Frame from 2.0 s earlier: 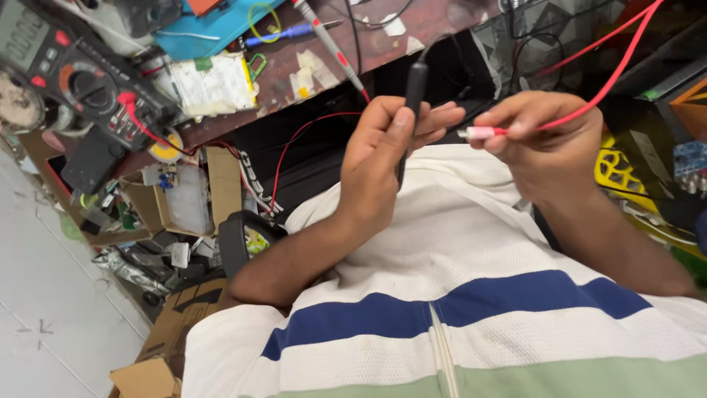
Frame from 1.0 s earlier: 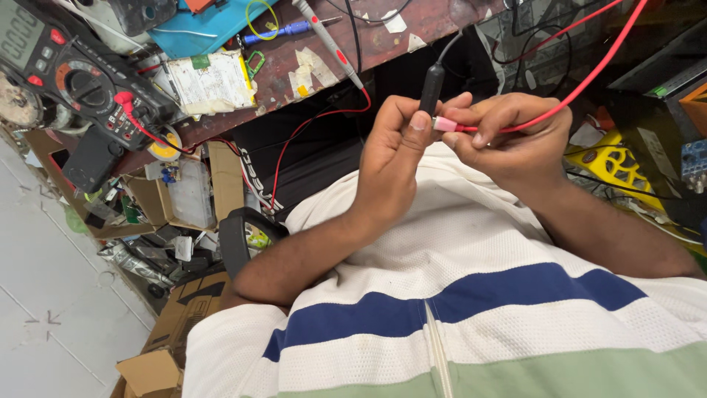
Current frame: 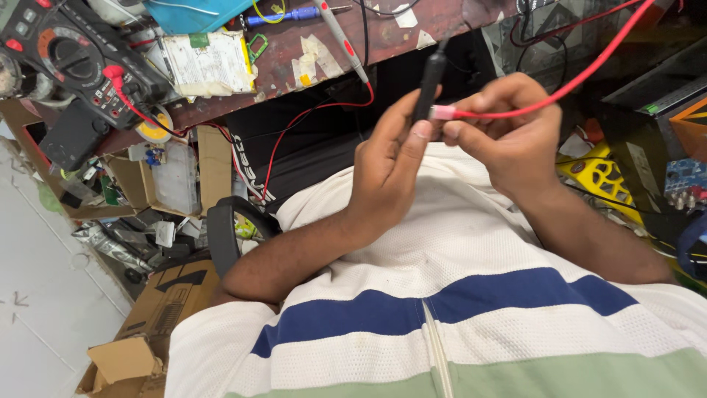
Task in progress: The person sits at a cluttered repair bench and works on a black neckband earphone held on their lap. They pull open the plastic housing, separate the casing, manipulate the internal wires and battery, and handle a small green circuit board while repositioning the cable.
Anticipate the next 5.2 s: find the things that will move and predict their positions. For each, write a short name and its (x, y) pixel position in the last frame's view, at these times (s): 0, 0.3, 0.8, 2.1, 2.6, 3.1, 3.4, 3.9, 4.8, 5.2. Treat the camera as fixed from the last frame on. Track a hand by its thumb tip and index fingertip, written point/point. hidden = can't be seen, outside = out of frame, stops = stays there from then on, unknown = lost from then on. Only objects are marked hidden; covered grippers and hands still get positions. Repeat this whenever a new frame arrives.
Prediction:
black neckband earphone: (428, 91) (438, 99) (463, 134) (266, 231) (331, 260) (427, 303) (423, 285) (396, 280) (348, 133) (364, 175)
red charging cable: (574, 84) (575, 68) (602, 68) (526, 88) stops
left hand: (423, 128)/(431, 91) (428, 133)/(433, 124) (448, 155)/(452, 174) (293, 379)/(294, 363) unknown
right hand: (453, 125)/(476, 109) (459, 165)/(473, 138) (460, 150)/(470, 140) outside unknown

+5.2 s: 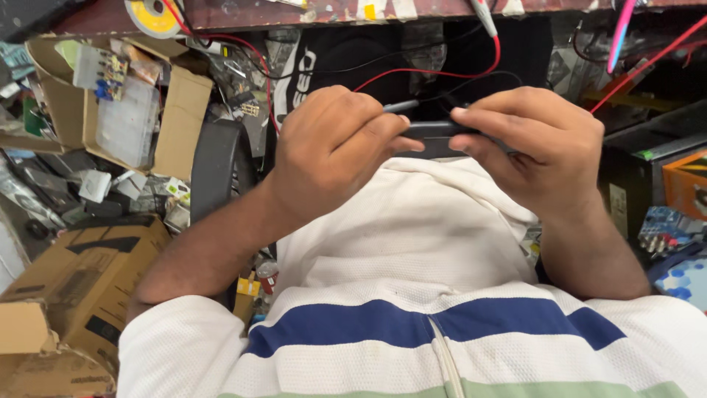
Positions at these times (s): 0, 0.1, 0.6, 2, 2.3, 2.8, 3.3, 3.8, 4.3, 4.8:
black neckband earphone: (425, 129) (431, 135) (450, 150) (416, 153) (404, 145) (382, 131) (376, 136) (365, 129) (244, 113) (290, 129)
left hand: (415, 148)/(395, 127) (415, 153)/(395, 133) (397, 150)/(405, 133) (385, 162)/(375, 168) (363, 172)/(355, 174) (350, 134)/(324, 185) (354, 167)/(333, 176) (356, 159)/(336, 161) (346, 158)/(331, 153) (369, 227)/(360, 202)
right hand: (444, 146)/(463, 110) (447, 148)/(467, 120) (467, 161)/(534, 170) (398, 149)/(449, 178) (396, 137)/(433, 175) (381, 138)/(402, 157) (374, 144)/(387, 158) (382, 147)/(389, 145) (370, 163)/(377, 140) (386, 220)/(395, 173)

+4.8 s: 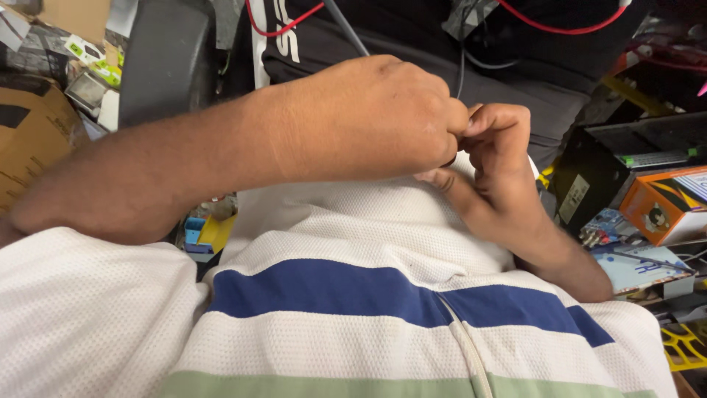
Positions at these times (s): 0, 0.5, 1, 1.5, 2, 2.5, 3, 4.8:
black neckband earphone: (349, 31) (451, 168) (490, 31) (508, 57) (513, 100) (517, 104) (492, 120) outside
left hand: (424, 184)/(420, 152) (476, 133)/(463, 127) (493, 116)/(490, 95) (517, 146)/(505, 151) (511, 184)/(496, 179) (501, 192)/(494, 181) (485, 206)/(461, 195) (590, 57)/(618, 40)
right hand: (429, 171)/(467, 128) (459, 169)/(514, 133) (478, 163)/(530, 132) (481, 183)/(516, 90) (495, 206)/(521, 265) (491, 198)/(478, 246) (480, 225)/(481, 247) outside

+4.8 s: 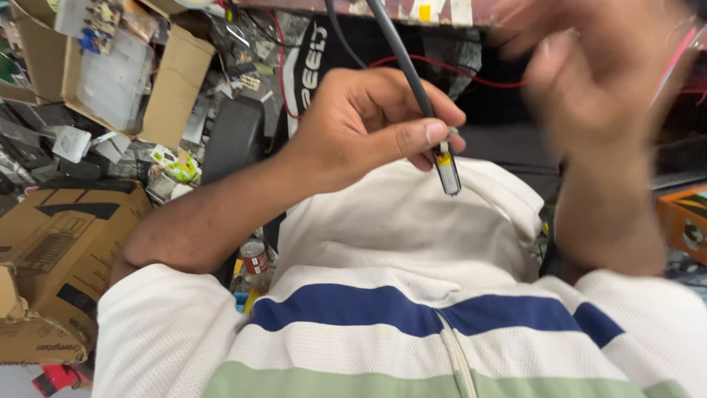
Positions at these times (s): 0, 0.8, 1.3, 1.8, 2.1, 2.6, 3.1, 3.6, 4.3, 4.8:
black neckband earphone: (407, 69) (426, 88) (425, 92) (385, 100) (369, 135) (405, 107) (414, 108) (407, 117) (402, 132) (393, 137)
small silver battery with yellow tape: (447, 174) (446, 184) (445, 182) (449, 176) (451, 173) (456, 167) (453, 167) (459, 174) (466, 188) (467, 190)
small green circuit board: (453, 130) (481, 160) (471, 143) hidden hidden hidden hidden hidden hidden hidden
left hand: (437, 131)/(456, 120) (449, 152)/(461, 143) (445, 150)/(459, 136) (450, 162)/(460, 137) (452, 173)/(462, 146) (446, 155)/(454, 138) (448, 151)/(446, 142) (449, 162)/(452, 147) (443, 186)/(439, 151) (438, 180)/(439, 156)
right hand: (531, 110)/(498, 28) (499, 163)/(486, 158) (475, 135)/(474, 126) (443, 165)/(463, 146) (453, 164)/(466, 148) (479, 152)/(464, 157) (487, 149)/(470, 177) (494, 163)/(481, 158) (459, 208)/(478, 181) (461, 209)/(476, 181)

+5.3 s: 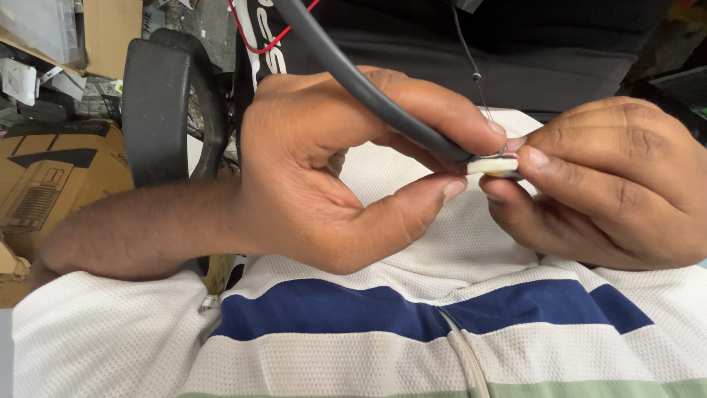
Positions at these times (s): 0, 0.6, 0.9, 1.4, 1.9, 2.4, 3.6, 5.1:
black neckband earphone: (376, 102) (378, 95) (376, 100) (352, 130) (395, 96) (395, 103) (335, 142) (445, 72)
small silver battery with yellow tape: (500, 175) (497, 168) (499, 172) (500, 182) (502, 191) (502, 194) hidden (527, 141)
small green circuit board: hidden hidden hidden (495, 145) hidden hidden (496, 122) hidden
left hand: (449, 171)/(473, 134) (456, 173)/(461, 124) (458, 178)/(472, 125) (448, 185)/(478, 157) (444, 184)/(459, 140) (455, 185)/(460, 140) (444, 167)/(489, 141) (427, 128)/(439, 103)
right hand: (483, 185)/(517, 154) (481, 182)/(512, 151) (481, 182)/(513, 155) (471, 184)/(512, 167) (479, 213)/(520, 179) (482, 222)/(514, 179) (493, 169)/(500, 144) (515, 170)/(522, 96)

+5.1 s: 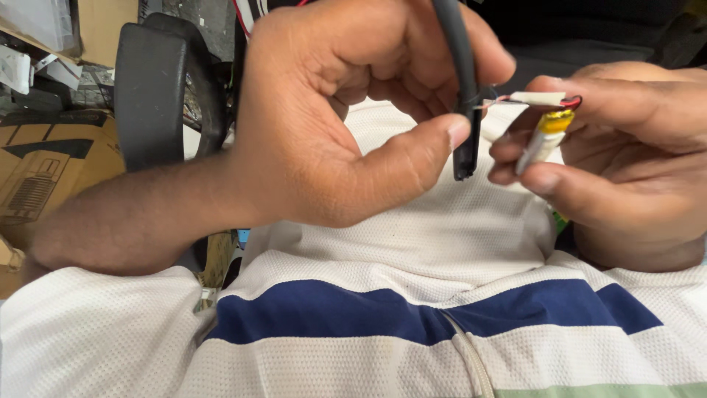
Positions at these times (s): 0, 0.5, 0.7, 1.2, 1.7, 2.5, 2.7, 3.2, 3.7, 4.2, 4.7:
black neckband earphone: (464, 66) (392, 90) (382, 103) (366, 116) (414, 77) (385, 63) (378, 58) (363, 65) (365, 61) (378, 44) (392, 54)
small silver battery with yellow tape: (544, 140) (546, 158) (558, 160) (571, 154) (638, 113) (508, 135) (512, 140) (494, 137) (488, 127) (513, 109) (497, 128)
left hand: (442, 127)/(456, 100) (464, 175)/(489, 134) (473, 182)/(494, 154) (473, 195)/(489, 174) (461, 136)/(504, 65) (476, 150)/(503, 37) (477, 144)/(491, 44) (462, 138)/(467, 66) (459, 132)/(453, 73) (467, 117)/(488, 47) (459, 121)/(491, 70)
right hand: (530, 170)/(541, 92) (560, 173)/(550, 124) (566, 174)/(565, 135) (607, 149)/(568, 125) (645, 137)/(672, 87) (506, 148)/(517, 152) (505, 164)/(546, 127) (509, 148)/(516, 108) (509, 132)/(505, 105) (531, 118)/(528, 91) (521, 109)/(540, 44)

